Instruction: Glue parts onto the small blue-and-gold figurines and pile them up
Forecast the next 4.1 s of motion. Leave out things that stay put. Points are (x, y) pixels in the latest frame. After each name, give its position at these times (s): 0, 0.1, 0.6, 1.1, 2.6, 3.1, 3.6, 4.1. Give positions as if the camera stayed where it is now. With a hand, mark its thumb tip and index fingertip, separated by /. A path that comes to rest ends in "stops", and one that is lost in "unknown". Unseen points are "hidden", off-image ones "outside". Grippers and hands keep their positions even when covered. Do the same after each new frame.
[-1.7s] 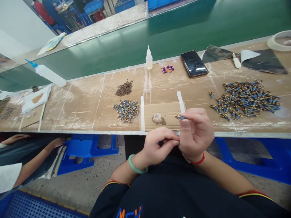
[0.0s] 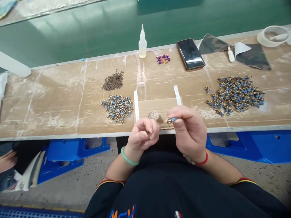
blue-and-gold figurine: (171, 121) (170, 121) (168, 113) (157, 112) (155, 112) (154, 112) (159, 112) (176, 134)
small brown disc base: (148, 133) (147, 133) (133, 127) (135, 129) (135, 130) (136, 130) (138, 127) (163, 144)
left hand: (150, 135)/(145, 133) (148, 135)/(143, 134) (133, 130)/(134, 131) (138, 130)/(137, 133) (137, 130)/(136, 133) (138, 132)/(137, 132) (141, 128)/(139, 128) (171, 147)/(164, 146)
right hand: (175, 119)/(168, 120) (173, 120)/(167, 121) (170, 114)/(164, 115) (165, 112)/(156, 114) (161, 112)/(155, 115) (161, 112)/(153, 115) (161, 111)/(155, 111) (176, 131)/(172, 135)

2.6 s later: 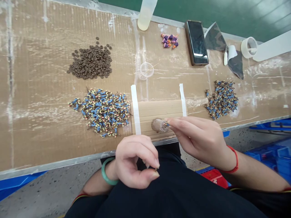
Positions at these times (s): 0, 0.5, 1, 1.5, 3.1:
blue-and-gold figurine: (166, 124) (166, 124) (200, 140) (262, 203) outside
small brown disc base: (156, 170) (157, 167) (169, 171) outside outside
left hand: (168, 178)/(155, 170) (167, 178)/(156, 169) (182, 180)/(168, 171) outside outside
right hand: (176, 124)/(169, 129) (176, 124)/(167, 129) (199, 137)/(195, 139) (268, 201)/(251, 200) unknown

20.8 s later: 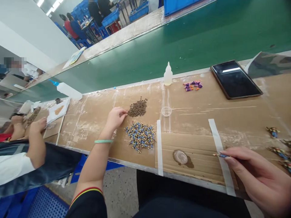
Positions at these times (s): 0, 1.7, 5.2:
blue-and-gold figurine: (221, 156) hidden outside
small brown disc base: hidden (177, 213) outside
left hand: (126, 114)/(127, 116) outside/(173, 206) outside/(118, 210)

